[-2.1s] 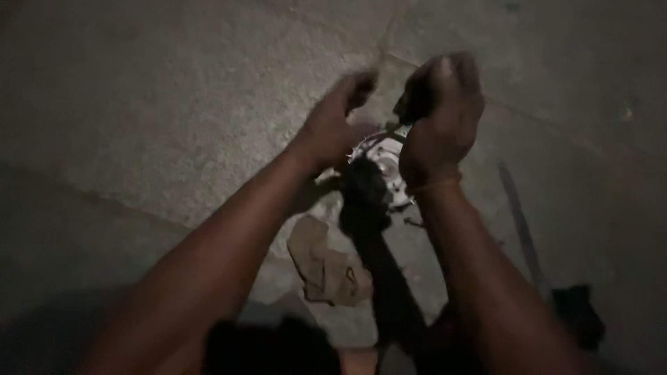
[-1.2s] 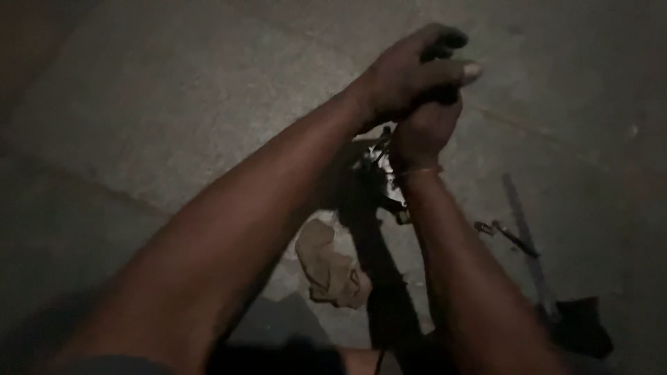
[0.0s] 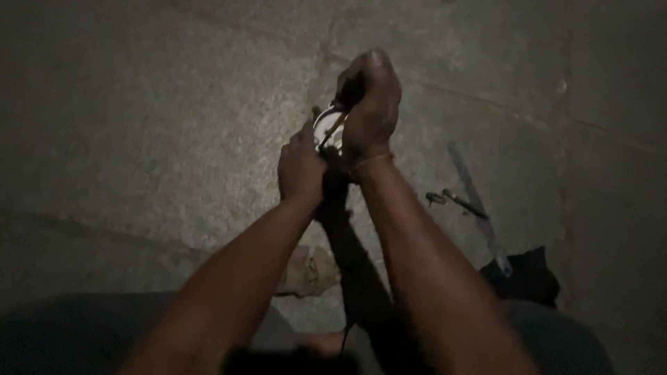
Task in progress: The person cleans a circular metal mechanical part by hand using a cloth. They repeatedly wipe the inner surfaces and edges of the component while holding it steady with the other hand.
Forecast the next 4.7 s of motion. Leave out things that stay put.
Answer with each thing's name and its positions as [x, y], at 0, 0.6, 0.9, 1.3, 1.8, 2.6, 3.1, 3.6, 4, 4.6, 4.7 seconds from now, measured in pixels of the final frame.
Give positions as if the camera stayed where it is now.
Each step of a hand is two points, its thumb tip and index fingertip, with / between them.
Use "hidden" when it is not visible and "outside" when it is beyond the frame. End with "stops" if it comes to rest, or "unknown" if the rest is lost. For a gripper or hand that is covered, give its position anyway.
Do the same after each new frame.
round metal housing: [338, 135] [325, 162] [322, 161] [328, 160] [319, 159] [323, 159] [316, 157] [318, 154] stops
green and yellow screwdriver: [344, 115] [341, 104] [420, 100] [476, 144] [450, 142] stops
thin dark hand tool: [465, 204] [465, 204] [465, 204] [465, 204] [465, 204] [452, 202] [310, 162] [292, 159] [288, 159] [287, 152] [293, 148]
left hand: [328, 147]/[315, 118] [308, 169]/[289, 131] [329, 194]/[280, 136] [329, 198]/[292, 145] [329, 198]/[290, 140] [333, 195]/[315, 146] [322, 191]/[285, 136] [319, 189]/[292, 138] stops
right hand: [377, 56]/[352, 86] [354, 55]/[351, 64] [401, 117]/[410, 104] [446, 158]/[449, 146] [471, 197]/[487, 201] [450, 206]/[459, 198] [346, 167]/[341, 152] [332, 162]/[334, 152] [325, 172]/[321, 157] [312, 168]/[314, 159] [320, 152]/[322, 142]

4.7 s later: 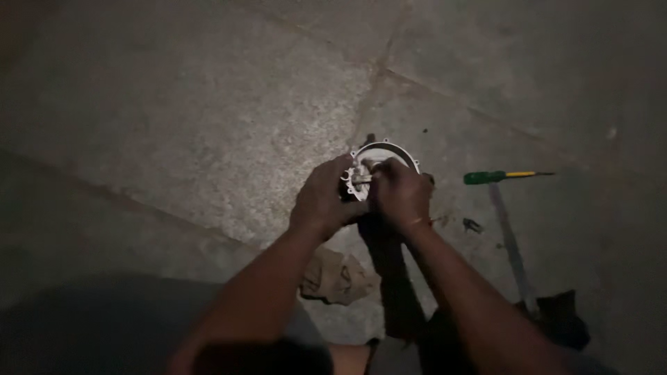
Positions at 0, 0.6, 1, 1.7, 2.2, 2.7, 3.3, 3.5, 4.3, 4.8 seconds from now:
thin dark hand tool: [373, 170] [376, 168] [370, 175] [367, 176] [367, 180] [376, 173] [374, 176] [368, 181] [377, 184] [372, 209]
right hand: [374, 171]/[377, 162] [379, 177]/[378, 168] [375, 186]/[375, 175] [370, 184]/[374, 176] [367, 178]/[372, 170] [376, 173]/[381, 169] [375, 181]/[378, 173] [366, 182]/[372, 175] [372, 179]/[379, 174] [374, 205]/[382, 199]

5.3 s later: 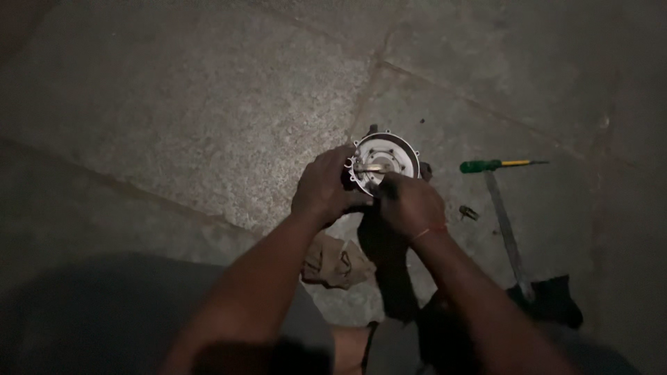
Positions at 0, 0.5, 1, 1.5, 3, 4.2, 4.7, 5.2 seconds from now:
thin dark hand tool: [376, 187] [384, 183] [383, 184] [380, 176] [369, 176] stops
left hand: [365, 203]/[352, 145] [366, 201]/[351, 147] [364, 201]/[351, 147] [363, 198]/[351, 147] [359, 194]/[350, 144] [368, 197]/[351, 145] [357, 190]/[352, 145] [356, 187]/[352, 144]
right hand: [376, 189]/[383, 183] [375, 185]/[387, 180] [378, 186]/[384, 180] [377, 182]/[381, 175] [368, 175]/[373, 168] [375, 179]/[381, 173] [370, 172]/[375, 167] [365, 175]/[369, 170]

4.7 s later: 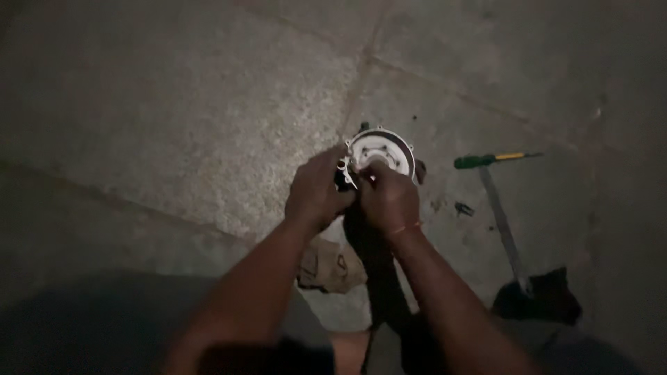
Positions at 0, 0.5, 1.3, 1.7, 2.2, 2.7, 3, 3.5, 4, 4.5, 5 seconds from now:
round metal housing: [379, 161] [380, 163] [381, 159] [382, 161] [385, 164] [383, 163] [384, 165] [366, 160] [358, 155] [353, 168] [350, 167]
thin dark hand tool: [364, 174] [362, 176] [360, 173] [362, 174] [381, 164] [372, 178] [388, 172] [389, 181] [396, 176] [366, 171] [357, 152]
left hand: [351, 193]/[344, 148] [350, 190]/[344, 147] [346, 186]/[344, 141] [347, 182]/[345, 144] [354, 193]/[348, 150] [354, 194]/[347, 152] [364, 199]/[356, 146] [341, 150]/[334, 115] [345, 166]/[328, 122] [352, 199]/[317, 128] [341, 202]/[320, 130]
right hand: [363, 174]/[368, 169] [358, 177]/[362, 172] [353, 175]/[361, 171] [357, 173]/[363, 170] [372, 166]/[379, 164] [363, 173]/[373, 172] [387, 169]/[393, 166] [386, 176]/[392, 173] [392, 173]/[397, 166] [362, 173]/[364, 168] [354, 159]/[361, 154]

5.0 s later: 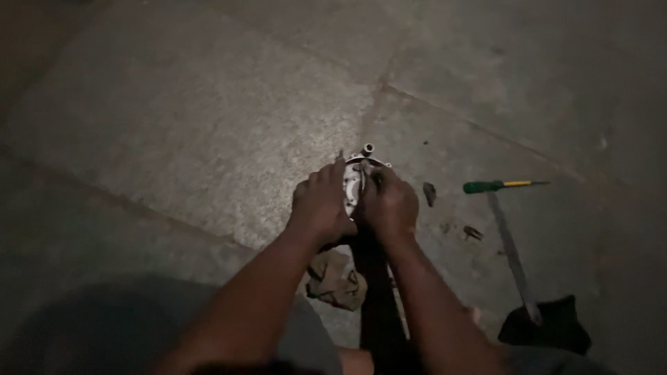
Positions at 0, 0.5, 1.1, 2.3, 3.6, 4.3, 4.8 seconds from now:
thin dark hand tool: [372, 175] [380, 191] [376, 186] [378, 178] [379, 181] [370, 173] [367, 173]
left hand: [354, 221]/[339, 154] [363, 224]/[338, 154] [363, 226]/[341, 152] [361, 230]/[341, 156] [364, 231]/[341, 157] [356, 231]/[341, 158] [358, 227]/[341, 156]
right hand: [369, 181]/[375, 177] [381, 190]/[385, 187] [374, 188]/[381, 181] [375, 187]/[382, 182] [378, 188]/[382, 184] [370, 183]/[373, 172] [364, 185]/[368, 175]

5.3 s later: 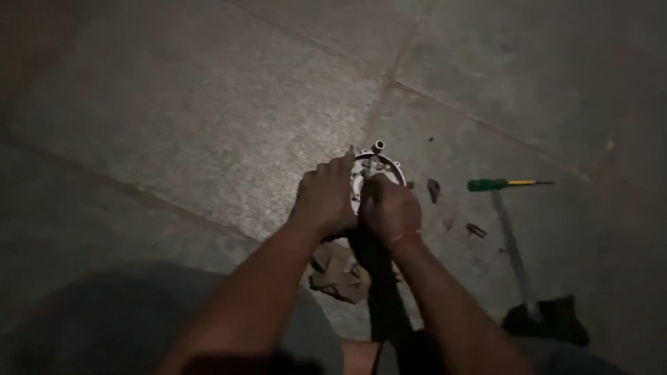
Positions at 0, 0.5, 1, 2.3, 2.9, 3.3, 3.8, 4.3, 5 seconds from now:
thin dark hand tool: [368, 177] [367, 180] [374, 171] [372, 165] [368, 171] [367, 171] [366, 171] [365, 172] [388, 164]
left hand: [358, 209]/[348, 147] [355, 210]/[346, 152] [359, 216]/[348, 151] [356, 217]/[346, 156] [357, 191]/[351, 142] [359, 196]/[348, 143] [358, 200]/[349, 139] [356, 191]/[354, 140] [368, 221]/[353, 145]
right hand: [367, 185]/[371, 180] [368, 185]/[372, 182] [370, 177]/[373, 177] [368, 175]/[372, 168] [364, 183]/[366, 176] [363, 183]/[368, 179] [363, 183]/[369, 179] [363, 184]/[365, 174] [383, 165]/[390, 161]

